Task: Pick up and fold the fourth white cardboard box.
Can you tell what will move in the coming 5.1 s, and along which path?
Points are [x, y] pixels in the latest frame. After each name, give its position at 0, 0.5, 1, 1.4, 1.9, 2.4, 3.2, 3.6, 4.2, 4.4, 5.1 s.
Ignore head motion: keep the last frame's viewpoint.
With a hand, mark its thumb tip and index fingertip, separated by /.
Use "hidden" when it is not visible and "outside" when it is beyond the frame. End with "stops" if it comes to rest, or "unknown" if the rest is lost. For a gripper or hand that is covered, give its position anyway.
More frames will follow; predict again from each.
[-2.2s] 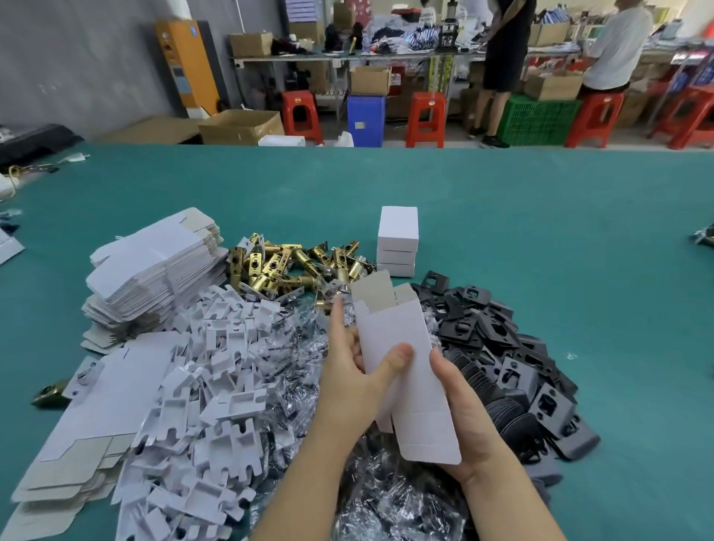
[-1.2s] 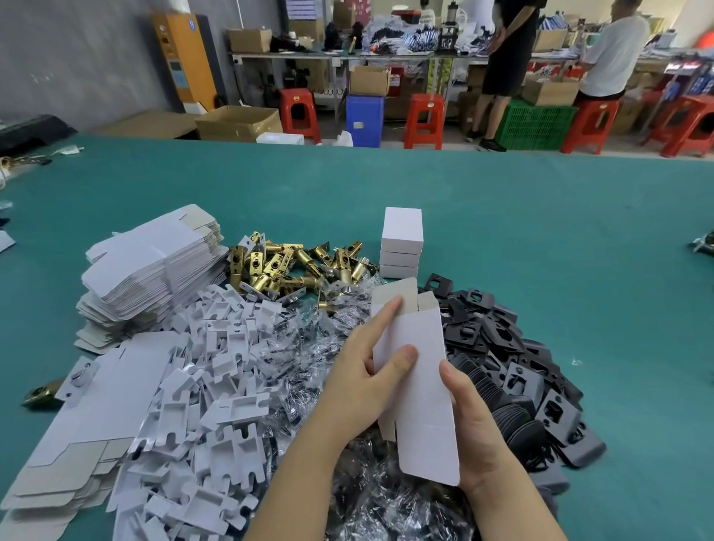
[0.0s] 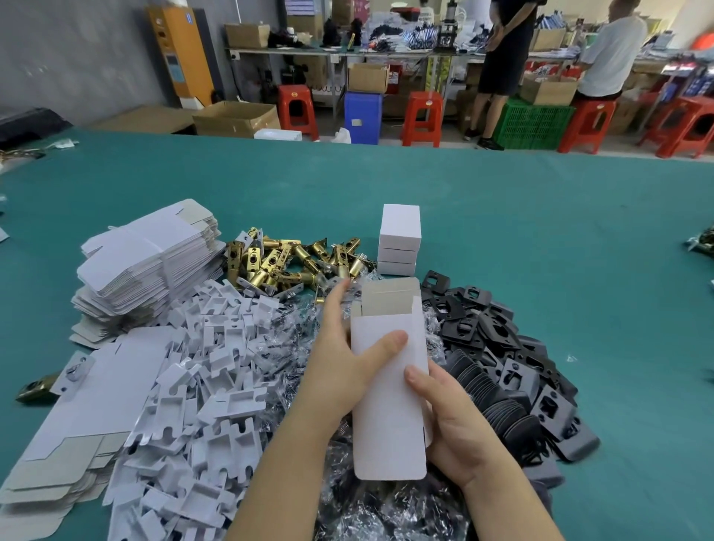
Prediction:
white cardboard box: [389, 379] [388, 380] [400, 390] [390, 397] [396, 406] [400, 415] [401, 419] [393, 430] [398, 433] [399, 436] [391, 418]
left hand: [405, 335]/[354, 275] [381, 332]/[383, 318] [385, 342]/[390, 325] [385, 343]/[377, 315] [375, 344]/[377, 337] [380, 348]/[380, 342] [379, 353]/[385, 340] [379, 337]/[373, 358] [390, 361]/[393, 355] [391, 360]/[400, 355] [367, 332]/[381, 330]
right hand: [394, 368]/[373, 353] [403, 364]/[379, 349] [432, 347]/[431, 311] [421, 362]/[410, 342] [421, 360]/[414, 340] [427, 359]/[415, 347] [421, 362]/[413, 346] [409, 369]/[402, 354] [406, 366]/[401, 356] [403, 367]/[401, 350] [390, 391]/[388, 340]

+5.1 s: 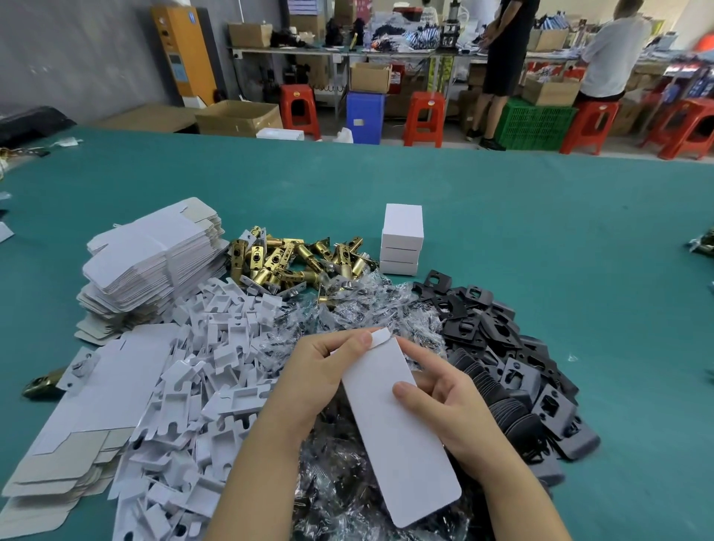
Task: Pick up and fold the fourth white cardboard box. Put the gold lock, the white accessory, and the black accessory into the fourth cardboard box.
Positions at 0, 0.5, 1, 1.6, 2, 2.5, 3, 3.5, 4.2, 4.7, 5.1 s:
white cardboard box: [394, 415] [398, 420] [404, 424] [390, 400] [407, 336] [409, 339] [405, 340] [414, 333] [410, 336] stops
gold lock latch: [344, 260] [344, 260] [344, 260] [344, 260] [344, 260] [344, 260] [344, 260] [344, 260] [349, 265] [354, 322] [350, 329]
left hand: [370, 330]/[384, 329] [367, 338]/[389, 330] [392, 357]/[405, 326] [359, 328]/[378, 320] [358, 317]/[388, 342] [381, 353]/[385, 326] [359, 324]/[368, 322] [341, 306]/[344, 298] [338, 257]/[338, 264] [349, 337]/[340, 347] [366, 315]/[352, 296]
right hand: [393, 388]/[391, 338] [392, 383]/[385, 341] [403, 380]/[389, 345] [404, 373]/[401, 330] [408, 367]/[406, 343] [420, 355]/[424, 322] [418, 352]/[417, 325] [422, 347]/[428, 329] [418, 348]/[422, 328] [417, 349]/[421, 328] [416, 350]/[416, 330]

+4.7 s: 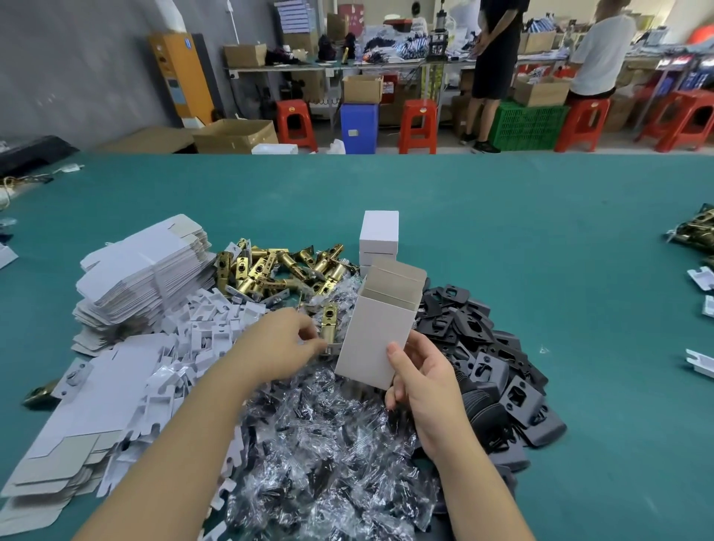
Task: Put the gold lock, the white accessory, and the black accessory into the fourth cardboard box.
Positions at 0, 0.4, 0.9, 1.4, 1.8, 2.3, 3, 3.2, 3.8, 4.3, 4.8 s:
white cardboard box: [377, 332] [373, 335] [370, 336] [365, 340] [365, 340] [362, 346] [357, 346] [355, 345] [347, 351] stops
gold lock latch: [329, 323] [329, 331] [325, 340] [325, 231] [368, 280] [369, 304] hidden hidden hidden hidden hidden
left hand: [325, 338]/[317, 348] [342, 317]/[331, 300] [337, 313]/[332, 318] [304, 207]/[313, 206] [353, 251]/[362, 246] [370, 302]/[376, 300] [336, 260]/[336, 280] [262, 265]/[274, 265] [225, 333]/[219, 332] [229, 315]/[226, 321] [326, 277]/[330, 272]
right hand: [385, 346]/[390, 326] [382, 346]/[383, 328] [380, 348]/[382, 328] [374, 352]/[374, 328] [377, 352]/[373, 326] [374, 354]/[371, 326] [368, 360]/[369, 330] stops

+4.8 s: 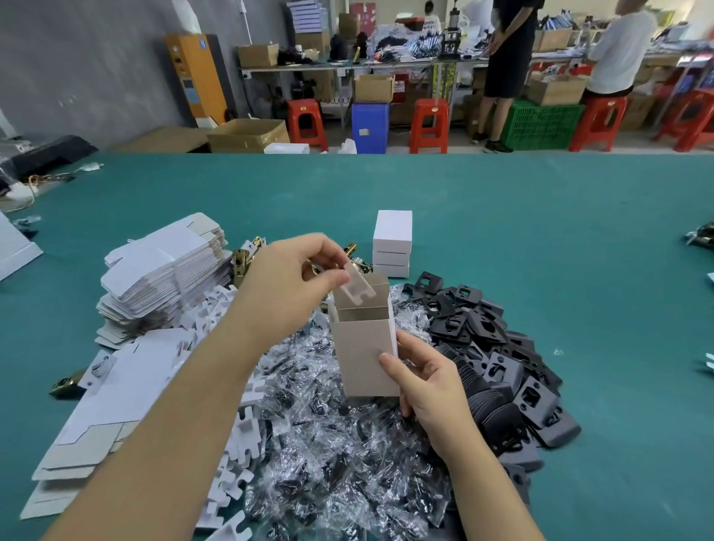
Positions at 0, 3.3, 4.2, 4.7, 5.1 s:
white cardboard box: [366, 348] [366, 347] [371, 355] [368, 352] [387, 329]
left hand: [344, 275]/[347, 270] [363, 258]/[363, 248] [361, 304]/[379, 311] [347, 298]/[374, 292] [297, 327]/[309, 321]
right hand: [384, 358]/[385, 327] [375, 356]/[378, 328] [377, 352]/[380, 322] [378, 352]/[379, 324] [402, 342]/[403, 321]

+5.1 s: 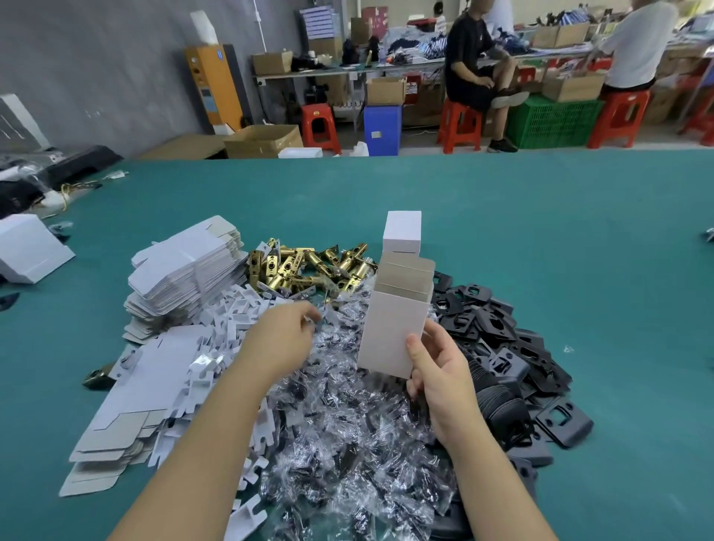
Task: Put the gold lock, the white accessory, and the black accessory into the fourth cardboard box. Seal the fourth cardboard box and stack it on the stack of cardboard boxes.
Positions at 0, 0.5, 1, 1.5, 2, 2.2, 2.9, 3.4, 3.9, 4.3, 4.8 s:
white cardboard box: [395, 325] [387, 329] [384, 330] [378, 334] [379, 338] [379, 338] [378, 337] [382, 344] stops
small clear bag of screws: hidden hidden [318, 310] [367, 283] hidden hidden hidden hidden hidden hidden hidden
left hand: [309, 323]/[320, 318] [330, 363]/[325, 358] [318, 313]/[316, 299] [356, 273]/[357, 266] [378, 291]/[386, 292] [381, 290]/[390, 289] [357, 300]/[363, 274] [366, 319]/[377, 285] [352, 297]/[367, 278] [368, 305]/[363, 273] [363, 310]/[380, 306]
right hand: [409, 337]/[411, 317] [401, 338]/[405, 318] [400, 339]/[402, 318] [394, 343]/[395, 318] [392, 343]/[393, 317] [392, 343]/[391, 318] [391, 342]/[390, 316] [399, 346]/[411, 299] [403, 348]/[400, 315] [403, 348]/[399, 315] [402, 341]/[406, 312]

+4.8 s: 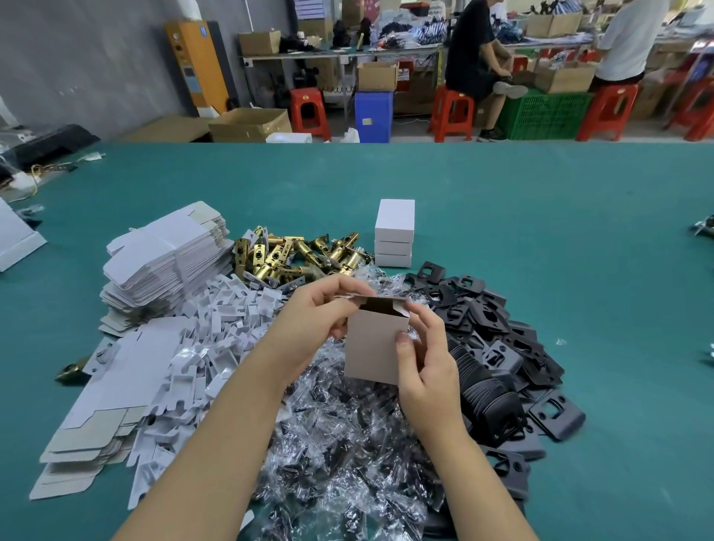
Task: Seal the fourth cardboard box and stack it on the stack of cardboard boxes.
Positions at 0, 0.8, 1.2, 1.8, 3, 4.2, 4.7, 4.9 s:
white cardboard box: [375, 341] [375, 347] [374, 346] [372, 347] [364, 284] [399, 206] stops
left hand: [355, 303]/[373, 298] [374, 317]/[388, 292] [377, 310]/[387, 292] [376, 309]/[393, 294] [343, 290]/[356, 261] [400, 230]/[401, 200] [416, 224]/[388, 181] [426, 231]/[387, 181]
right hand: [396, 335]/[400, 304] [399, 339]/[398, 307] [396, 338]/[405, 296] [395, 339]/[403, 296] [409, 325]/[404, 306] [393, 325]/[400, 301] stops

